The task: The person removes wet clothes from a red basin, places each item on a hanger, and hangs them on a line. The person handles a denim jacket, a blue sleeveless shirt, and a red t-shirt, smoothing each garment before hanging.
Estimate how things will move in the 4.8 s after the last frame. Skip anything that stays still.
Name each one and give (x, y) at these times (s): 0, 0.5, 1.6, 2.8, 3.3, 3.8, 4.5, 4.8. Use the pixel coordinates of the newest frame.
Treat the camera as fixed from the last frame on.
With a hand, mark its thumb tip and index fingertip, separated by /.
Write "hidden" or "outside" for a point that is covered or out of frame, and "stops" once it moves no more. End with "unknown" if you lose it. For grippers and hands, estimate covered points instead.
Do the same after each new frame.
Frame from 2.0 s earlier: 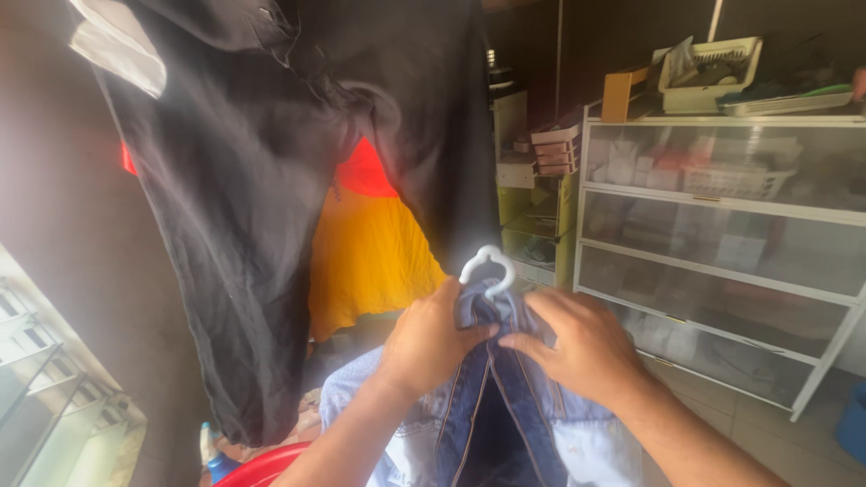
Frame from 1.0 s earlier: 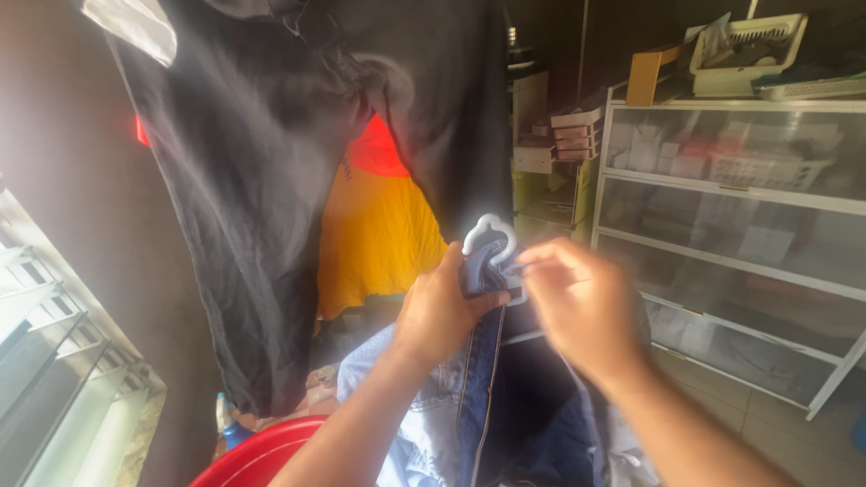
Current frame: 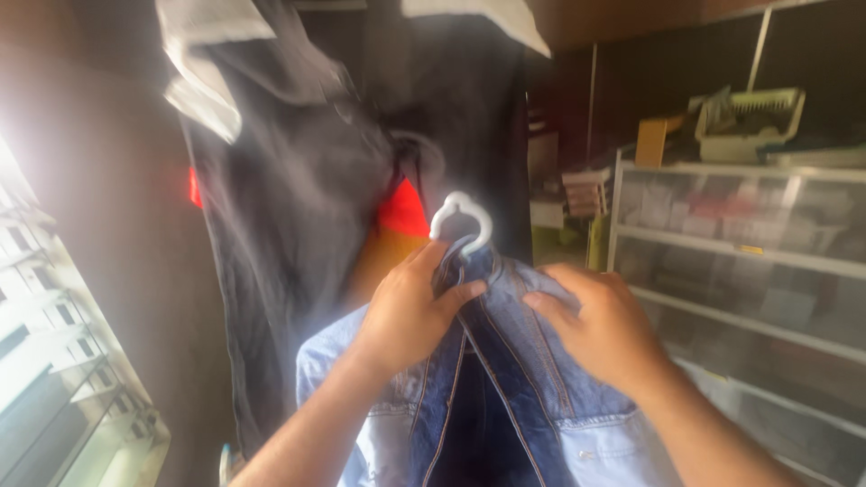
inside-out blue denim garment: (476, 392) (450, 246) (417, 75) (388, 113) (382, 103) (338, 98) (373, 94) (369, 97)
white plastic hanger: (471, 249) outside outside outside outside outside outside hidden
left hand: (480, 288)/(456, 246) (417, 124)/(422, 32) (74, 54)/outside (119, 322)/(174, 305) (347, 428)/(369, 407) (485, 290)/(450, 230) (320, 238)/(351, 240) (364, 334)/(364, 314)
right hand: (525, 299)/(539, 269) (503, 67)/(527, 39) outside (290, 304)/(300, 288) (549, 275)/(533, 261) (554, 284)/(523, 269) (489, 256)/(476, 241) (595, 277)/(590, 273)

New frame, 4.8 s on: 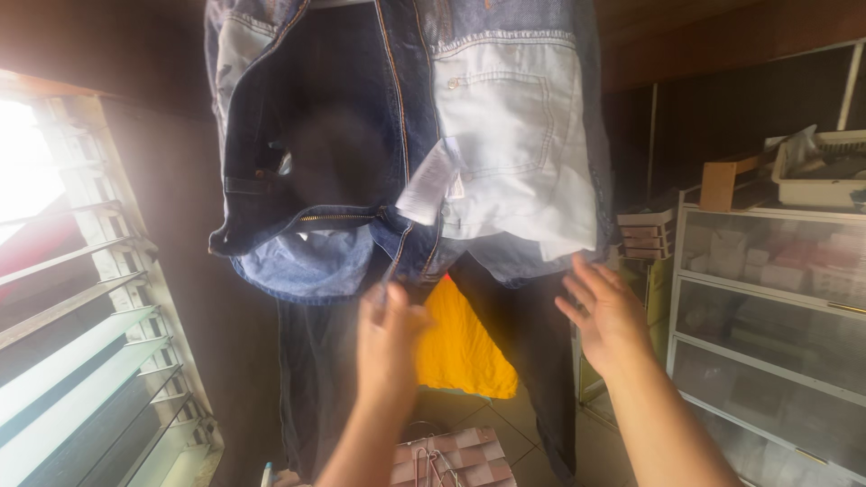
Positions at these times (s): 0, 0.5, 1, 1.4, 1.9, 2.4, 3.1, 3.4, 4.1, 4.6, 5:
inside-out blue denim garment: (406, 135) (404, 150) (410, 161) (419, 161) (406, 175) (410, 195) (334, 295) stops
left hand: (395, 294)/(396, 289) (499, 303)/(499, 285) (507, 264)/(480, 271) (515, 268)/(486, 257) (502, 300)/(498, 299) (478, 301)/(478, 305) (361, 447)/(360, 425) outside outside outside outside
right hand: (574, 263)/(575, 263) (619, 274)/(610, 275) (606, 293)/(598, 283) (603, 276)/(584, 263) (588, 286)/(585, 288) (570, 283)/(569, 289) (441, 417)/(438, 418) outside outside (369, 456)/(366, 449) outside

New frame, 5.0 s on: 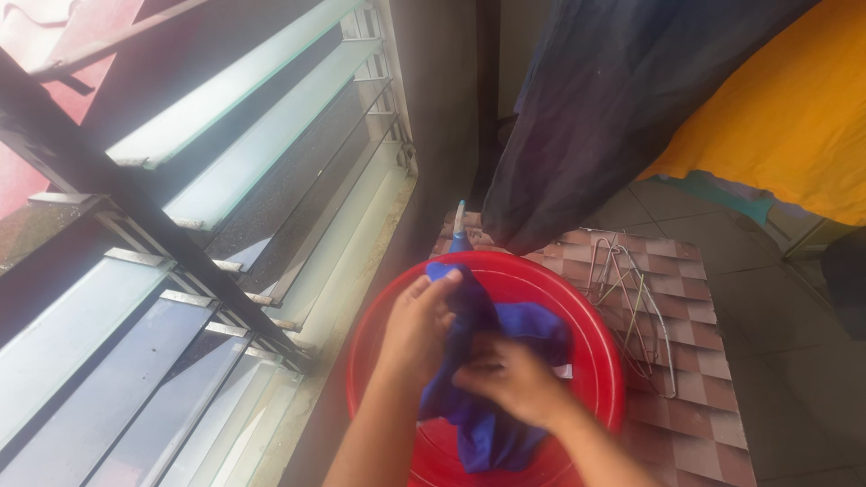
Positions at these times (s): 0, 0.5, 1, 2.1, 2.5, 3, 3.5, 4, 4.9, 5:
blue sleeveless shirt with yellow trim: (490, 365) (523, 351) (557, 372) (532, 356) (522, 364) (519, 377) (509, 325) (506, 227) (493, 360) (492, 354)
left hand: (452, 280)/(451, 280) (419, 311)/(372, 309) (484, 342)/(483, 342) (439, 301)/(432, 325) (430, 336)/(435, 367) (435, 353)/(442, 375) (401, 288)/(364, 240) (360, 156)/(366, 194) (430, 352)/(437, 334) (446, 354)/(442, 339)
right hand: (471, 367)/(467, 348) (560, 301)/(545, 287) (579, 291)/(551, 295) (584, 319)/(589, 306) (590, 302)/(586, 302) (587, 317)/(594, 285) (604, 263)/(597, 261) (669, 159)/(646, 148) (589, 355)/(592, 332) (588, 361)/(588, 339)

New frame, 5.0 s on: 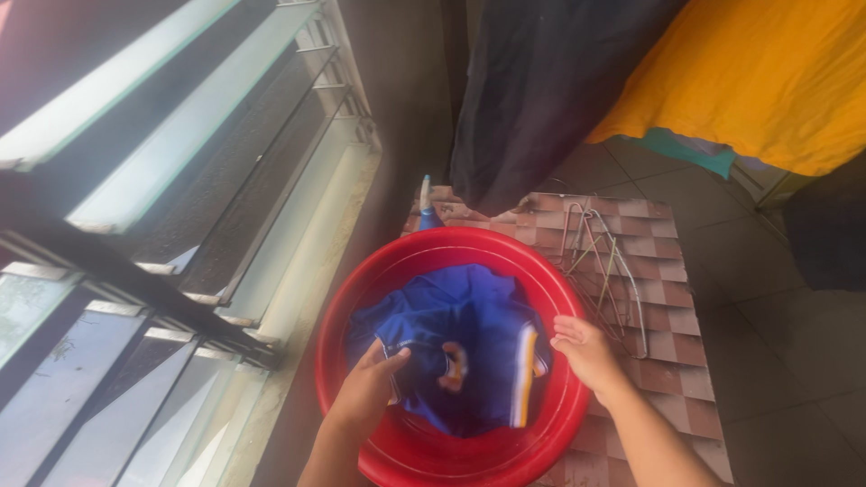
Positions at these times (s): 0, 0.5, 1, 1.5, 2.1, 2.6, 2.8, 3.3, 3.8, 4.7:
blue sleeveless shirt with yellow trim: (453, 345) (484, 317) (480, 310) (471, 336) (454, 352) (452, 348) (466, 359) (465, 350) (449, 339) (434, 342)
light green wire hanger: (602, 273) (602, 273) (603, 264) (628, 270) (574, 336) (537, 355) (499, 337) (487, 302) (489, 310) (460, 298)
left hand: (404, 350)/(402, 333) (455, 318)/(456, 302) (438, 327)/(421, 320) (425, 339)/(423, 319) (379, 338)/(378, 296) (388, 330)/(392, 287) (436, 338)/(430, 297) (429, 298)/(420, 276) (416, 305)/(411, 284) (371, 304)/(371, 286)
right hand: (555, 340)/(555, 318) (599, 300)/(593, 304) (584, 300)/(576, 296) (647, 291)/(644, 307) (614, 312)/(596, 302) (561, 345)/(544, 346) (519, 330)/(504, 326) (517, 349)/(503, 338) (480, 372)/(470, 372) (483, 364)/(469, 361)

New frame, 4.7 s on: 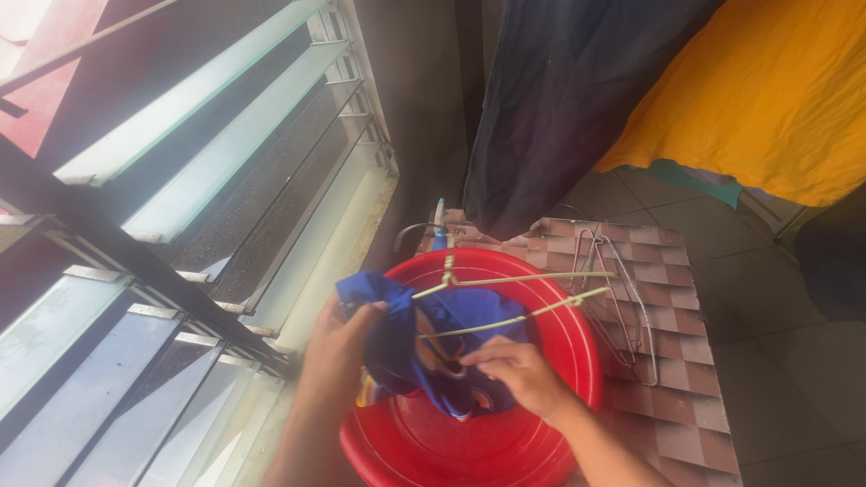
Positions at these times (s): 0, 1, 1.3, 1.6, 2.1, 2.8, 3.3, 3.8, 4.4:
blue sleeveless shirt with yellow trim: (436, 345) (465, 350) (458, 350) (462, 345) (455, 350) (469, 339) (467, 347) (464, 352) (456, 350)
light green wire hanger: (460, 304) (465, 327) (464, 311) (456, 304) (470, 297) (457, 290) (458, 303) (467, 305) (508, 278)
left hand: (378, 305)/(378, 289) (391, 323)/(388, 304) (398, 312)/(396, 299) (390, 315)/(390, 298) (405, 320)/(400, 297) (392, 323)/(384, 301) (395, 332)/(389, 313) (403, 333)/(397, 313) (365, 314)/(359, 312)
right hand: (482, 370)/(469, 367) (586, 332)/(588, 309) (537, 343)/(527, 313) (578, 309)/(572, 264) (537, 306)/(534, 286) (607, 283)/(606, 275) (594, 285)/(577, 255) (546, 295)/(550, 286) (549, 296)/(544, 279)

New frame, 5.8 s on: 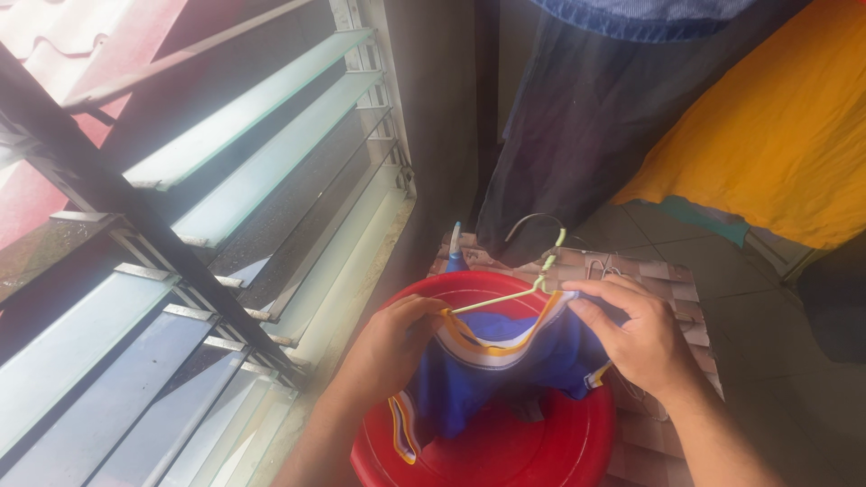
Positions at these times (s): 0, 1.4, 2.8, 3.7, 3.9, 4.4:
blue sleeveless shirt with yellow trim: (494, 372) (769, 130) hidden hidden hidden hidden
left hand: (440, 321)/(446, 306) (642, 16)/outside unknown

